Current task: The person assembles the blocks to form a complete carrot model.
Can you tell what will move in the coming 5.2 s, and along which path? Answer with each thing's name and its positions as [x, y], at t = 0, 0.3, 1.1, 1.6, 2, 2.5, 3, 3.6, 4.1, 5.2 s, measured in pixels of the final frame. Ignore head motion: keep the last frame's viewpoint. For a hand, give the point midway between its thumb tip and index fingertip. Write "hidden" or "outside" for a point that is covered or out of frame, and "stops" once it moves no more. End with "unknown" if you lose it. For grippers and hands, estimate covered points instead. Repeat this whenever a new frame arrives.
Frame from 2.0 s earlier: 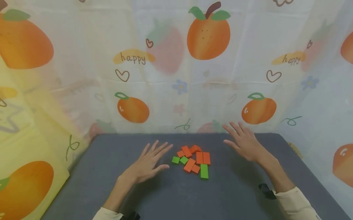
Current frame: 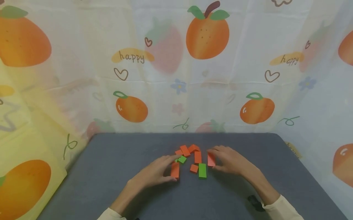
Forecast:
orange rectangular block: [175, 170] [173, 176] [182, 192] stops
orange rectangular block: [211, 159] [208, 168] [194, 192] stops
orange rectangular block: [198, 157] [198, 157] [198, 157] [198, 157] [198, 157] [198, 157] [198, 157] [198, 157] [197, 157] [209, 183]
left hand: [176, 167] [173, 173] [183, 188] [185, 187] [186, 187] [187, 187] [187, 187] [186, 186] [181, 205] [184, 202]
right hand: [206, 160] [203, 168] [187, 191] [185, 190] [184, 190] [185, 190] [185, 190] [187, 185] [197, 159] [203, 184]

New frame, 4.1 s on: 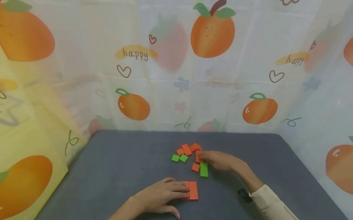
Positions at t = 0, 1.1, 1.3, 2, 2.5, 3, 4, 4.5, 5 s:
orange rectangular block: [199, 156] [210, 182] [204, 191] stops
right hand: [198, 158] [204, 183] [199, 192] [190, 190] [189, 189] [188, 189] [190, 161] [189, 168] [189, 170]

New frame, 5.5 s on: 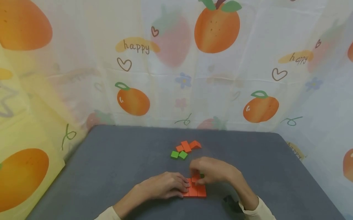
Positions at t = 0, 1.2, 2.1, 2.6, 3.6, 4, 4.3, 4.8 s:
small orange square block: [195, 178] [189, 201] stops
small orange square block: [179, 148] [179, 148] [179, 148] [179, 148] [173, 147] [175, 148] [187, 164] [199, 199]
right hand: [191, 181] [186, 201] [185, 197] [181, 155] [168, 149] [172, 150] [185, 166] [197, 199]

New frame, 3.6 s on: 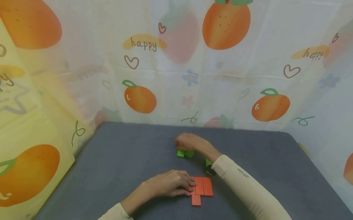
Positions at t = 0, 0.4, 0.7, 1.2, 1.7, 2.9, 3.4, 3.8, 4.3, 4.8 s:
small orange square block: [180, 145] [181, 146] [193, 162] [206, 198] stops
orange rectangular block: [193, 144] [193, 144] [193, 144] [193, 144] [193, 144] [193, 144] [193, 145] [198, 149] [199, 150] [203, 159]
right hand: [174, 147] [178, 148] [191, 165] [204, 198] [202, 201] [201, 199] [193, 150] [198, 152] [197, 150] [203, 162]

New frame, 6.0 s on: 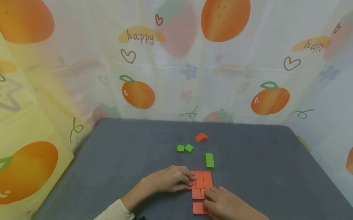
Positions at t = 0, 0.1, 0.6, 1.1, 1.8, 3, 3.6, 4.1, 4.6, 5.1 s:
orange triangular block: [202, 137] [202, 137] [202, 137] [202, 137] [202, 137] [213, 141] [217, 143] [217, 162] [208, 206] [203, 214]
right hand: [202, 211] [201, 214] outside outside [199, 205] [211, 142] [215, 145] [214, 165] [204, 208] [197, 217]

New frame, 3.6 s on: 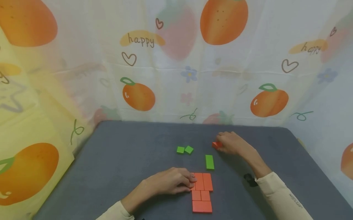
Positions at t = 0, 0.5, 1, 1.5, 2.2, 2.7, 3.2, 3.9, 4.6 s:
orange triangular block: [217, 145] [217, 163] [207, 208] [203, 216] stops
green rectangular block: [210, 162] [210, 162] [210, 162] [210, 162] [210, 162] [209, 161] [218, 157] [198, 165] [198, 169]
right hand: [215, 147] [213, 167] [203, 209] [197, 219] [195, 216] [200, 168] [212, 164] [196, 165] [194, 167]

